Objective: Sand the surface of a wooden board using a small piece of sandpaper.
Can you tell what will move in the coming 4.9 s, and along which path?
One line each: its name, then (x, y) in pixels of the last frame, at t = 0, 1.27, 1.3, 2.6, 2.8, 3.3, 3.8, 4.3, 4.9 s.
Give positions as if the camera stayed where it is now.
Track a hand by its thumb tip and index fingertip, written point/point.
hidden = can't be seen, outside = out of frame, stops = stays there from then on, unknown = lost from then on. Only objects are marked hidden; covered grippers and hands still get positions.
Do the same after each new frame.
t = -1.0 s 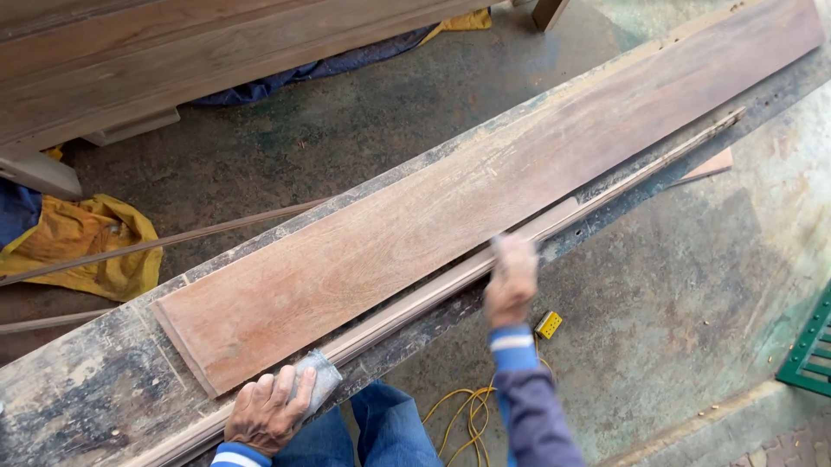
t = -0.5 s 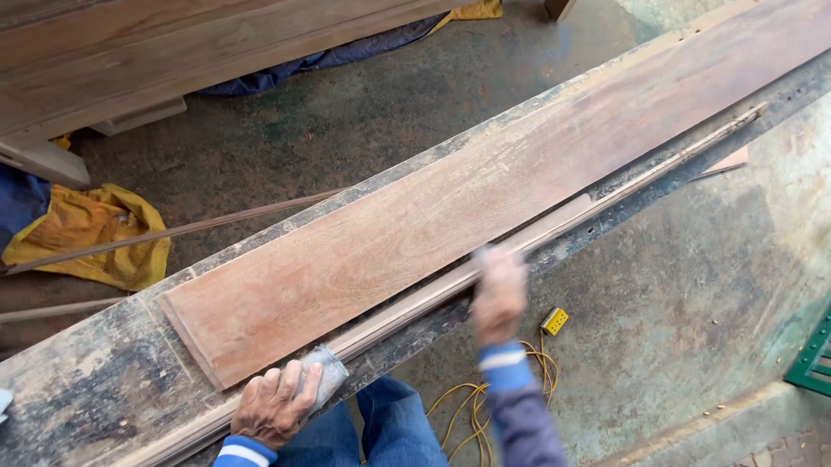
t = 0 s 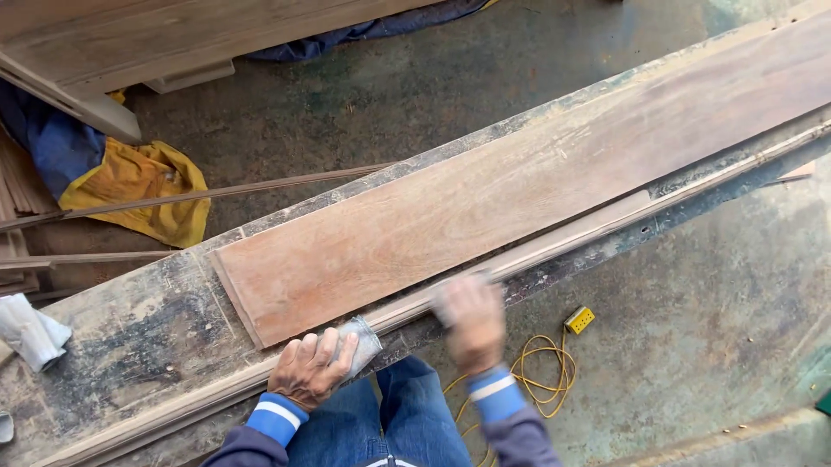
small folded grey sandpaper: (454, 298) (546, 258) (546, 257) (493, 287) (431, 310) (491, 286) (418, 323) (442, 306) (445, 281)
pale blue-grey sandpaper wad: (358, 345) (361, 340) (360, 339) (363, 337) (365, 338) (362, 341) (362, 336) (373, 348) (304, 353)
long thin wooden moulding strip: (410, 307) (421, 298) (420, 296) (413, 303) (409, 306) (416, 302) (409, 304) (399, 315) (370, 318)
left hand: (343, 356)/(355, 334) (341, 355)/(354, 331) (341, 355)/(354, 332) (343, 353)/(357, 330) (344, 354)/(357, 330) (345, 354)/(357, 330) (342, 354)/(358, 330) (347, 361)/(366, 337) (284, 366)/(295, 338)
right hand: (466, 303)/(456, 281) (544, 275)/(533, 251) (546, 277)/(534, 249) (481, 306)/(469, 283) (445, 314)/(430, 294) (497, 281)/(491, 266) (433, 318)/(420, 301) (444, 306)/(440, 290) (446, 281)/(446, 267)

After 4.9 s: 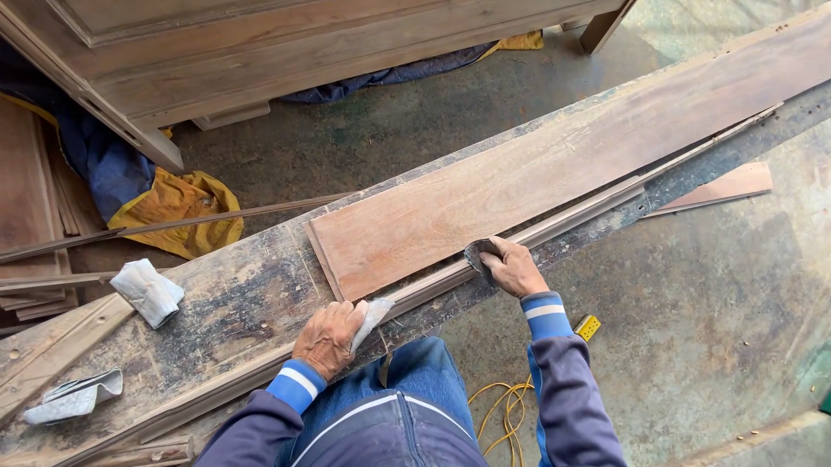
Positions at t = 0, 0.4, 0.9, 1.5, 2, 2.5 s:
small folded grey sandpaper: (482, 257) (515, 257) (421, 289) (473, 260) (480, 252) (472, 259)
right hand: (483, 256)/(481, 245) (505, 261)/(501, 251) (431, 294)/(432, 272) (472, 267)/(473, 252) (470, 261)/(476, 250) (463, 268)/(465, 259)

